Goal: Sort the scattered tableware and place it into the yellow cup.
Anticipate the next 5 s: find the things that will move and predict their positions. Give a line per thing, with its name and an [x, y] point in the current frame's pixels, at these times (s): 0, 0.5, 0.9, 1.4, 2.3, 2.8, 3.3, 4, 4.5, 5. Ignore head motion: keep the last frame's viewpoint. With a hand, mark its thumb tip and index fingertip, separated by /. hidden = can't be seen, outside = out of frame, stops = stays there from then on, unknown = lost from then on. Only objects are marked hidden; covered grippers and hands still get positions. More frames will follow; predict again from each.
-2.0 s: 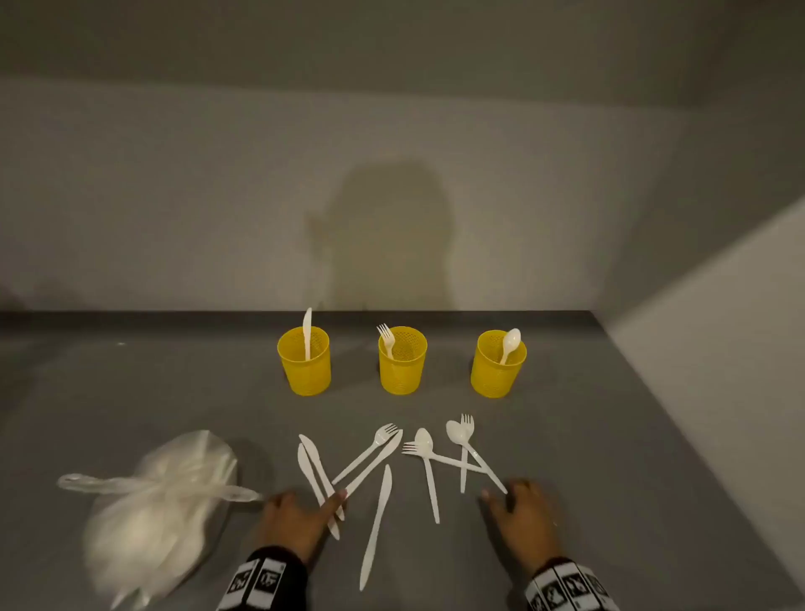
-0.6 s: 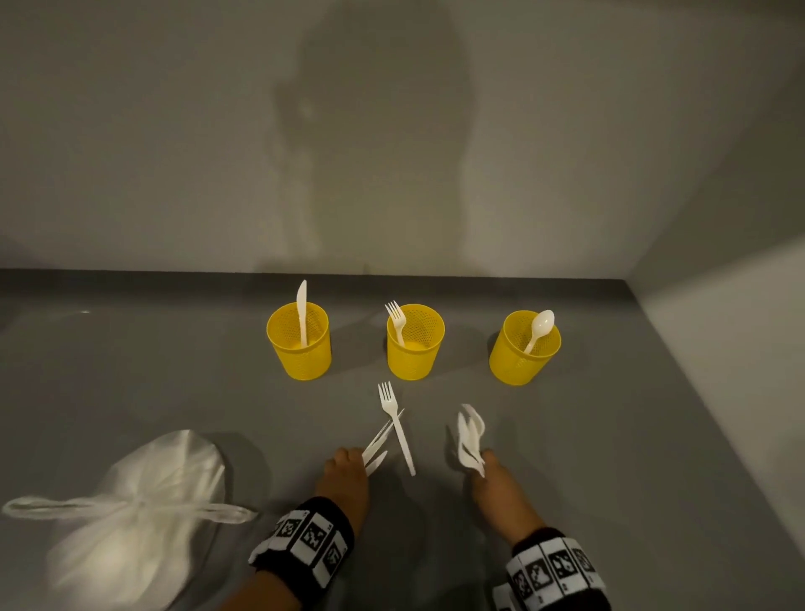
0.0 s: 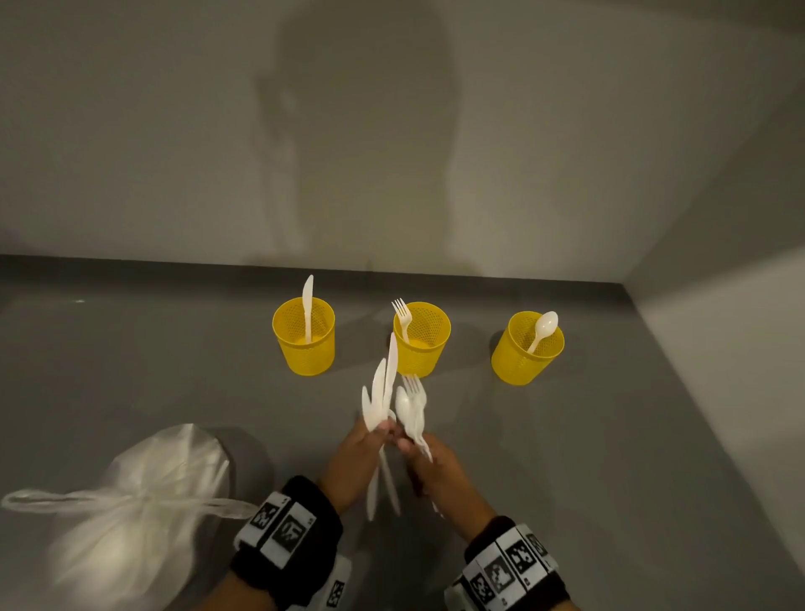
white plastic fork: [387, 476] [387, 476] [398, 436] [395, 398] [431, 319] stops
bunch of white plastic knives: [379, 409] [438, 410] [509, 418] [509, 400] [466, 372] [374, 346] [301, 300] [317, 309] stops
small bunch of white forks and spoons: [414, 416] [458, 412] [533, 413] [537, 400] [497, 373] [447, 367] [437, 374] [423, 381] [449, 373] [458, 390]
left hand: [387, 418]/[400, 420] [442, 411]/[455, 409] [418, 452]/[409, 451] [396, 417]/[399, 403] [474, 394]/[484, 379] [376, 348]/[383, 354] [299, 300]/[292, 297] [394, 333]/[398, 331] [301, 292]/[294, 290] [459, 402]/[447, 393]
right hand: [395, 440]/[393, 440] [432, 432]/[438, 455] [500, 428]/[500, 437] [506, 412]/[499, 428] [474, 381]/[459, 418] [424, 380]/[414, 405] [417, 392]/[399, 414] [408, 395]/[397, 420] [438, 408]/[417, 381] [444, 415]/[414, 399]

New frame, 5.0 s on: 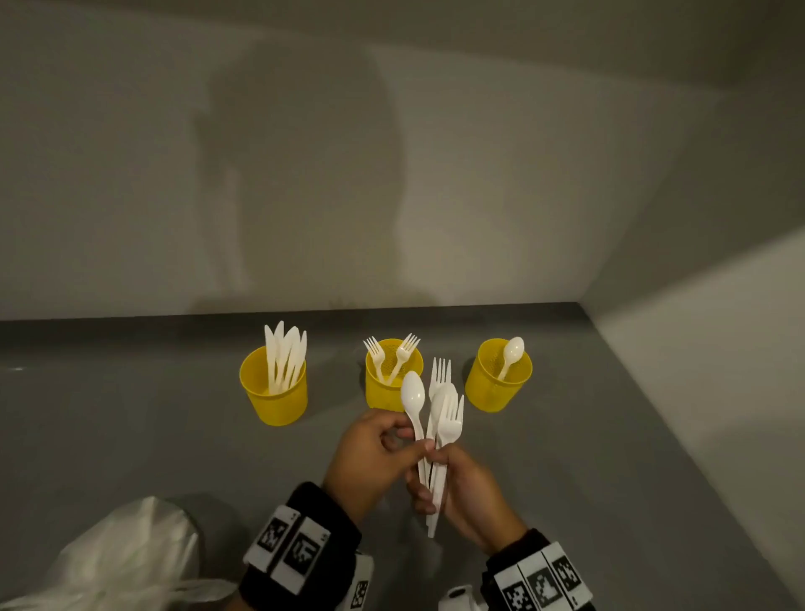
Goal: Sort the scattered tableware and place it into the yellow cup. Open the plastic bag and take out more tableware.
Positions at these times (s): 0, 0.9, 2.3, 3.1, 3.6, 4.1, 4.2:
white plastic bag: [126, 561] [126, 561] [126, 561] hidden hidden hidden [433, 509]
small bunch of white forks and spoons: [435, 431] [538, 421] hidden [380, 356] stops
left hand: [436, 443]/[424, 435] [535, 429]/[537, 431] unknown
right hand: [423, 459]/[392, 444] [533, 438]/[506, 424] unknown

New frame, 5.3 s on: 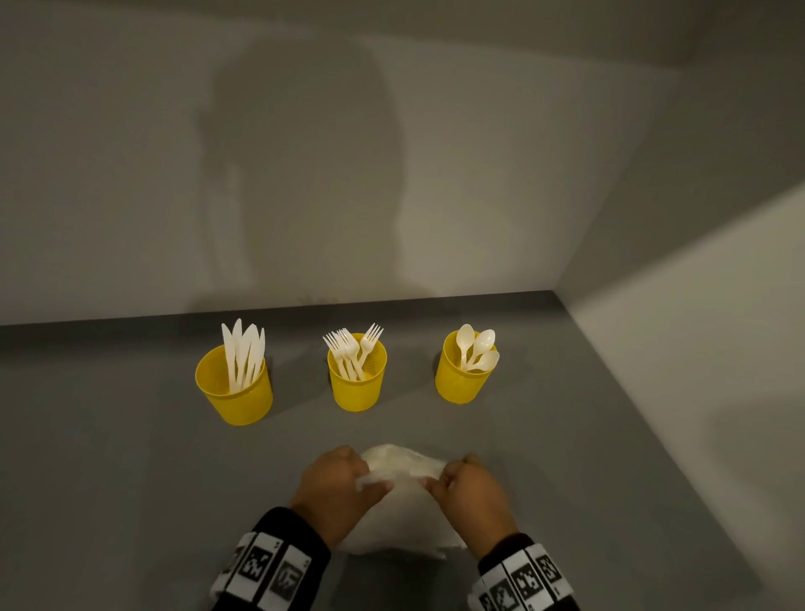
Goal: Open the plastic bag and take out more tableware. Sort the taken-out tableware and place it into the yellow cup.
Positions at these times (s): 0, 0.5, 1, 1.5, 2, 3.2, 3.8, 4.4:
white plastic bag: [401, 501] [394, 497] [405, 489] [395, 511] [405, 500] [389, 518] [394, 517] [381, 527]
bunch of white plastic spoons: hidden hidden hidden hidden hidden hidden [395, 484] [443, 456]
left hand: [396, 484]/[368, 490] [339, 467]/[339, 416] [338, 458]/[345, 453] [324, 452]/[326, 443] [319, 504]/[339, 454] [332, 497]/[346, 465] [323, 490]/[339, 452] [326, 482]/[340, 454]
right hand: [421, 477]/[438, 493] [456, 504]/[452, 501] [479, 499]/[478, 494] [434, 499]/[453, 490] [469, 495]/[462, 471] [440, 495]/[431, 476] [412, 495]/[416, 476] [428, 481]/[416, 477]

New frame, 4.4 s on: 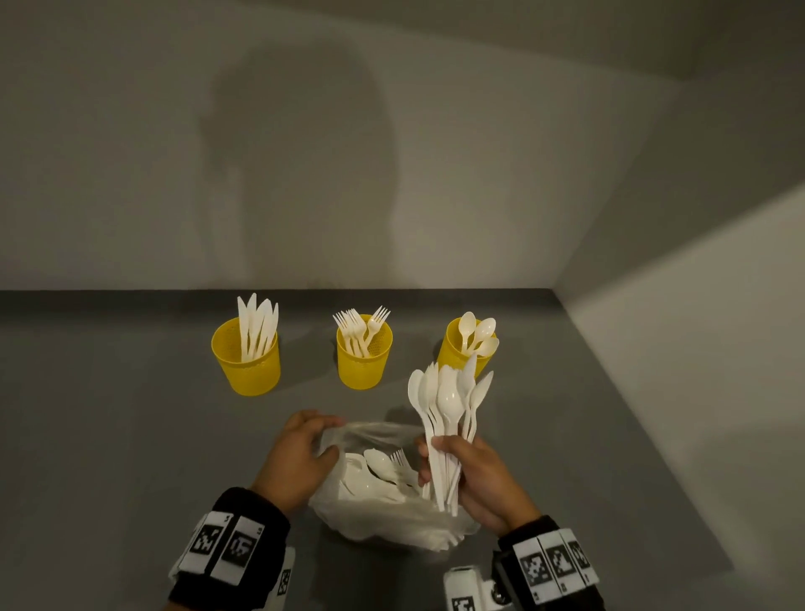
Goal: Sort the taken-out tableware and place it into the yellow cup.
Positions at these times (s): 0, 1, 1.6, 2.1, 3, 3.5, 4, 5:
white plastic bag: [384, 491] [421, 473] stops
bunch of white plastic spoons: [447, 422] [451, 393] [554, 376] [561, 357] [544, 351] [543, 352] [582, 357] [574, 335]
left hand: [334, 447]/[348, 422] [431, 400]/[434, 408] [477, 306]/[477, 305] [515, 330]/[507, 323] [511, 353]/[521, 366] [532, 358]/[539, 354] [481, 298]/[484, 300] [454, 343]/[444, 325]
right hand: [432, 443]/[421, 440] [437, 411]/[422, 392] [535, 383]/[522, 372] [545, 367]/[528, 358] [543, 356]/[520, 354] [529, 367]/[525, 362] [558, 362]/[552, 374] [543, 351]/[549, 355]

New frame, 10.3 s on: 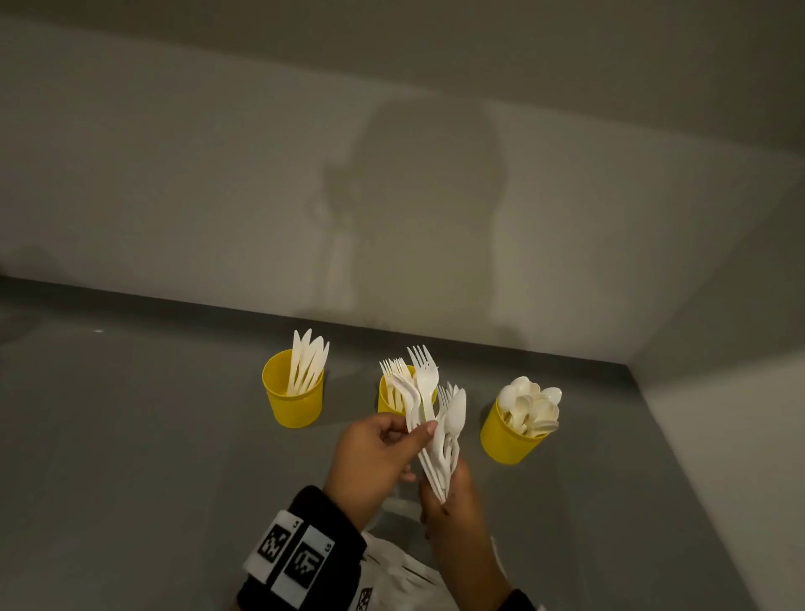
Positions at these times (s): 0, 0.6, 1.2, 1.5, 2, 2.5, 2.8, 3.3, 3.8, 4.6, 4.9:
large bunch of mixed white cutlery: [439, 428] [468, 437] [516, 442] [512, 440] [417, 439] [398, 418] [393, 409] [397, 418] [448, 428] [483, 420] [487, 416]
bunch of white plastic forks: [419, 403] [433, 415] [397, 363] [408, 386] [401, 372] stops
white plastic knife: hidden hidden [492, 434] [486, 428] [389, 431] [262, 338] [292, 360] [299, 362] stops
bunch of white plastic forks: hidden hidden hidden hidden hidden hidden [372, 397] [366, 413] [417, 431] [452, 418] [446, 413]
left hand: [432, 425]/[425, 434] [445, 426]/[451, 437] [408, 372]/[401, 373] [414, 396]/[399, 362] [395, 454]/[394, 455] [262, 342]/[261, 340] [287, 363]/[283, 357] [368, 423]/[367, 441] [423, 440]/[433, 460] [458, 408]/[443, 429] [445, 402]/[440, 423]
right hand: [421, 479]/[420, 445] [445, 476]/[447, 443] [485, 465]/[490, 451] [479, 459]/[478, 456] [390, 471]/[387, 455] [363, 448]/[361, 460] [364, 439]/[374, 459] [363, 460]/[373, 442] [430, 446]/[421, 462] [454, 441]/[451, 436] [460, 436]/[450, 436]

